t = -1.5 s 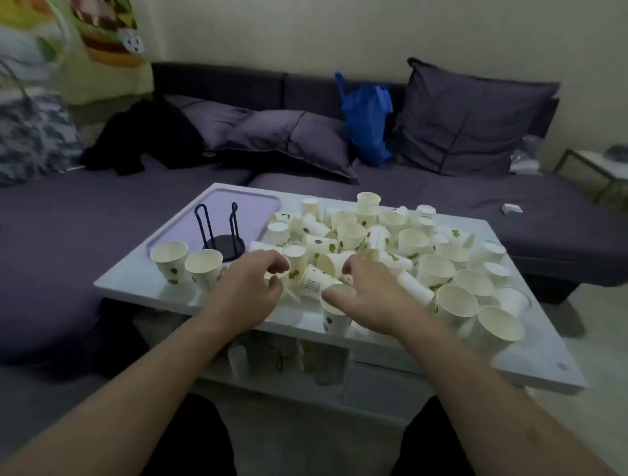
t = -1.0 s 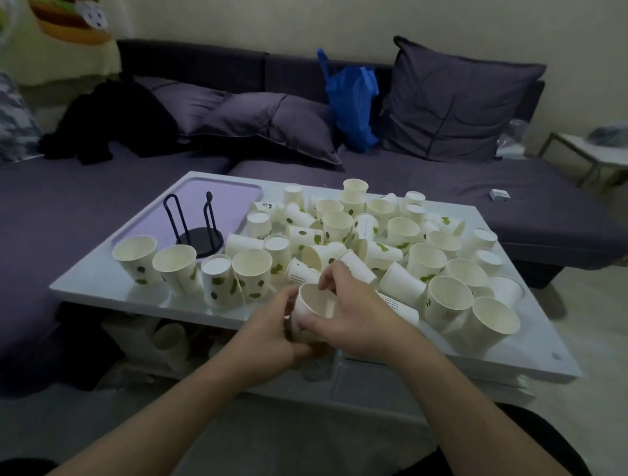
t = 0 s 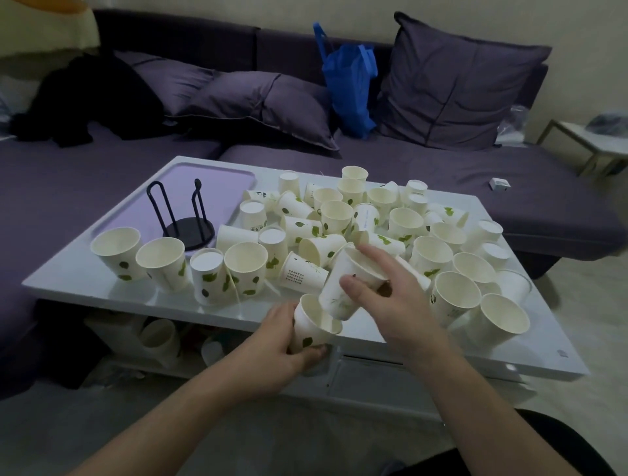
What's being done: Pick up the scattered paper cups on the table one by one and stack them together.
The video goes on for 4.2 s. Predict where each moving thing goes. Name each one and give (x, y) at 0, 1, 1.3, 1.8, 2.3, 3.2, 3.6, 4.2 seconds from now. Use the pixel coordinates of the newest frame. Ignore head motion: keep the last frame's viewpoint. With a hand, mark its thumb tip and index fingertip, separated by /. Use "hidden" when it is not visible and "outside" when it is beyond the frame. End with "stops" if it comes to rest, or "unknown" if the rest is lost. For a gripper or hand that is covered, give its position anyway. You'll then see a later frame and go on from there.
leaf-print paper cup: (314, 324) (273, 313) (281, 310) (304, 301) stops
white printed paper cup: (350, 283) (274, 296) (282, 292) (306, 277) hidden hidden hidden hidden
paper cup with black print: (303, 274) (288, 269) (321, 266) (337, 245) (304, 272) (312, 275) hidden hidden
leaf-print paper cup: (246, 268) (246, 268) (246, 268) (246, 268) (249, 266) (283, 244) (308, 272) (307, 277)
paper cup with black print: (355, 262) (355, 262) (355, 262) (355, 262) (355, 262) (355, 262) (344, 263) (342, 271)
left hand: (327, 347)/(317, 299) (288, 328)/(275, 284) (298, 322)/(284, 278) (303, 321)/(281, 264) (255, 293)/(244, 252) (304, 264)/(275, 209) (328, 298)/(308, 232) (319, 294)/(302, 245)
right hand: (341, 279)/(354, 244) (303, 298)/(297, 268) (316, 279)/(330, 237) (326, 263)/(343, 225) (298, 294)/(316, 239) (366, 261)/(369, 239) (348, 276)/(343, 229) (344, 281)/(343, 255)

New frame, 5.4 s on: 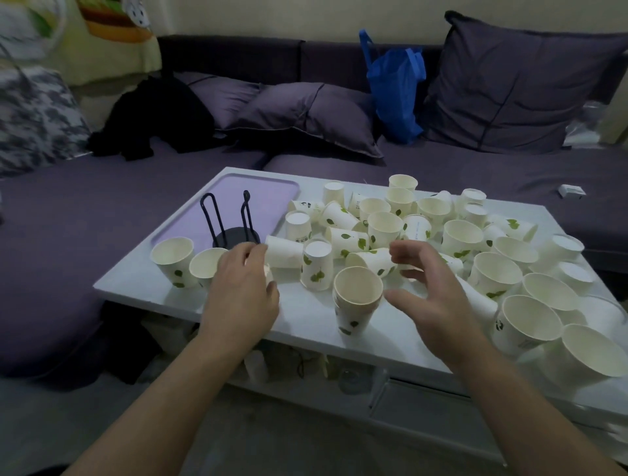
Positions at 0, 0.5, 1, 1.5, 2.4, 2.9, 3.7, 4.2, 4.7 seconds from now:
leaf-print paper cup: (267, 277) (269, 284) (109, 274) (67, 258) (354, 247) (358, 281) hidden hidden hidden
leaf-print paper cup: (206, 267) (206, 267) (209, 266) (211, 266) (420, 244) (406, 241) (354, 278) (354, 278) hidden
leaf-print paper cup: (176, 262) (176, 262) (176, 262) (176, 262) (176, 262) (176, 262) (178, 253) (228, 221) (358, 253)
white paper cup: (477, 301) (477, 301) (477, 301) (477, 301) (477, 301) (477, 301) (477, 301) (477, 301) (442, 300)
left hand: (274, 281)/(265, 243) (273, 284)/(259, 253) (188, 296)/(184, 263) (173, 278)/(152, 245) (377, 288)/(355, 239) (372, 315)/(351, 260) (199, 254)/(161, 227) (255, 232)/(215, 197) (388, 284)/(362, 226)
right hand: (388, 294)/(389, 251) (378, 290)/(380, 249) (203, 280)/(192, 233) (201, 282)/(211, 255) (408, 255)/(432, 221) (397, 255)/(421, 210) (346, 283)/(361, 237) (373, 266)/(375, 238) (457, 306)/(456, 262)

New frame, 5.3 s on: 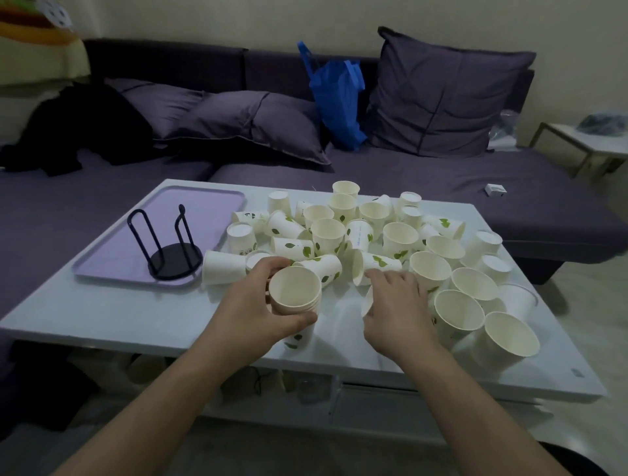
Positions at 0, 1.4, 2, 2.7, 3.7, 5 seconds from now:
white paper cup: (370, 303) (317, 290) (317, 290) hidden hidden hidden
paper cup with black print: (454, 318) (447, 316) (420, 284) (311, 284) hidden hidden
white paper cup: (503, 342) (504, 330) (489, 313) (385, 262) (315, 281) hidden
white paper cup: (224, 269) (224, 269) (224, 269) (224, 269) (226, 267) (313, 278)
leaf-print paper cup: (376, 267) (376, 267) (376, 267) (376, 267) (367, 289) (374, 238)
left hand: (316, 322)/(294, 262) (460, 348)/(457, 297) (468, 304)/(434, 297) (330, 310)/(300, 244) (224, 278)/(209, 257) (332, 311)/(297, 230)
right hand: (375, 310)/(368, 271) (485, 344)/(510, 306) (479, 306)/(472, 272) (381, 264)/(386, 219) (379, 311)/(365, 262) (368, 247)/(396, 204)

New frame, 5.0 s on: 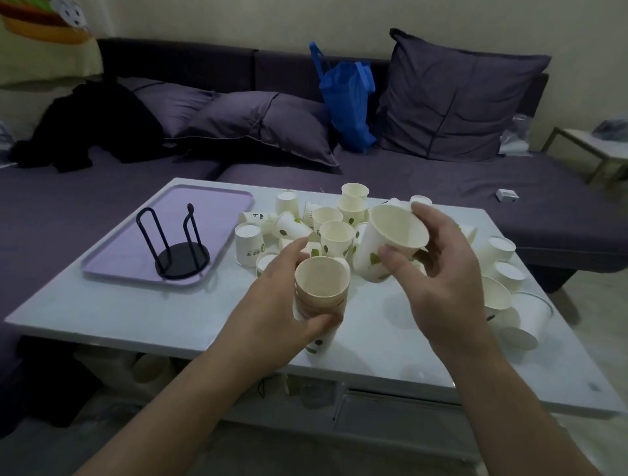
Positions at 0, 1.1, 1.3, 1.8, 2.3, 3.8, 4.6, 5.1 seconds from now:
leaf-print paper cup: (388, 242) (322, 279) (322, 279) (322, 279) hidden hidden hidden hidden
leaf-print paper cup: (267, 264) (277, 276) (272, 276) (305, 209) (316, 241) hidden hidden hidden
leaf-print paper cup: hidden hidden hidden (381, 242) (392, 204) (329, 287) hidden hidden
leaf-print paper cup: (301, 252) (301, 252) (301, 252) hidden hidden (298, 237) (315, 252) hidden
leaf-print paper cup: (336, 238) (336, 238) (336, 238) (336, 238) hidden (339, 240) (388, 207) (325, 253)
left hand: (342, 317)/(307, 233) (291, 287)/(277, 250) (290, 286)/(273, 256) (305, 242)/(299, 213) (334, 279)/(311, 216) (278, 234)/(280, 241) (334, 275)/(317, 249) (342, 305)/(321, 238)
right hand: (380, 252)/(410, 208) (330, 302)/(323, 267) (338, 303)/(325, 271) (366, 256)/(389, 217) (381, 221)/(413, 170) (341, 263)/(338, 261) (403, 202)/(402, 217) (320, 271)/(333, 214)

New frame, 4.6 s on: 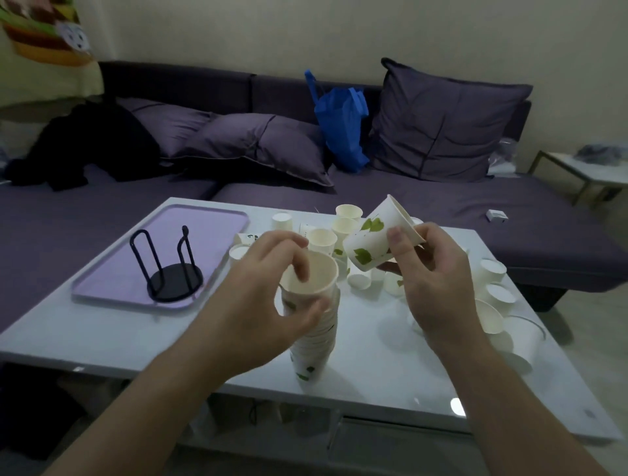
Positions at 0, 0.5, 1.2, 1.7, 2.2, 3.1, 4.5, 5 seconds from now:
leaf-print paper cup: (308, 370) (310, 365) (310, 320) stops
leaf-print paper cup: (381, 234) (318, 279) (317, 248) (317, 248) (317, 248) hidden hidden hidden
leaf-print paper cup: (431, 303) (431, 303) (431, 303) (433, 305) (413, 305) (313, 247) hidden hidden
leaf-print paper cup: (489, 320) (489, 320) (489, 320) (475, 318) (466, 325) (384, 228) (318, 242) (318, 242)
plain white paper cup: (521, 343) (521, 343) (521, 343) (521, 343) (521, 343) (521, 343) (518, 355) (428, 329)
left hand: (328, 304)/(311, 277) (335, 332)/(315, 263) (327, 293)/(281, 239) (436, 325)/(428, 284) (436, 316)/(415, 307) (328, 268)/(300, 226) (455, 351)/(451, 334) (458, 347)/(428, 331)
right hand: (395, 230)/(394, 243) (314, 298)/(327, 241) (350, 289)/(354, 264) (463, 320)/(493, 300) (455, 309)/(466, 287) (376, 216)/(403, 189) (515, 354)/(528, 345) (511, 302)/(523, 282)

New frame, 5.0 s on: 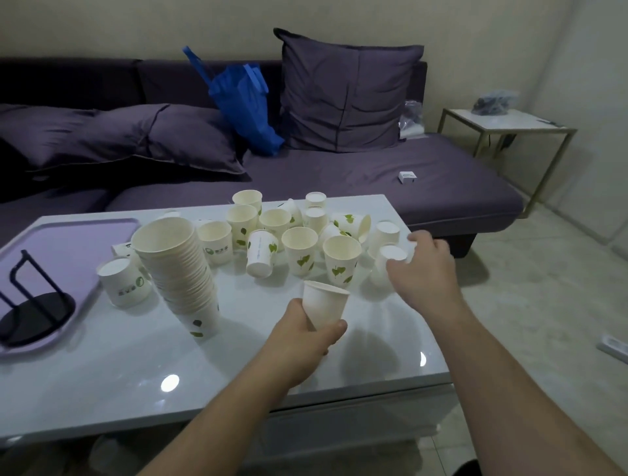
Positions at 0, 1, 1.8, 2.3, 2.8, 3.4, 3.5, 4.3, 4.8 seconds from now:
plain white paper cup: (324, 304) (152, 178) hidden hidden hidden hidden hidden hidden hidden
white paper cup: (389, 266) (297, 249) (167, 225) (166, 235) (166, 235) (166, 235) (166, 235) hidden hidden
paper cup with green logo: (124, 282) (124, 282) (124, 282) (130, 275) (115, 274) (97, 243) (103, 232) (182, 214) (182, 233)
leaf-print paper cup: (341, 259) (341, 259) (341, 259) (341, 259) (341, 259) (334, 256) (326, 255) (246, 186) (176, 175)
left hand: (342, 318)/(319, 308) (184, 208)/(151, 167) (173, 288)/(142, 235) (134, 278)/(102, 250) (117, 267)/(83, 258) (46, 243)/(76, 242) (54, 234)/(88, 232) (173, 252)/(142, 208) (173, 251)/(153, 215)
right hand: (396, 260)/(407, 238) (288, 274)/(292, 237) (147, 250)/(159, 196) (225, 255)/(229, 240) (265, 263)/(268, 246) (324, 249)/(341, 267) (314, 236)/(328, 264) (236, 171)/(264, 152) (153, 166)/(176, 139)

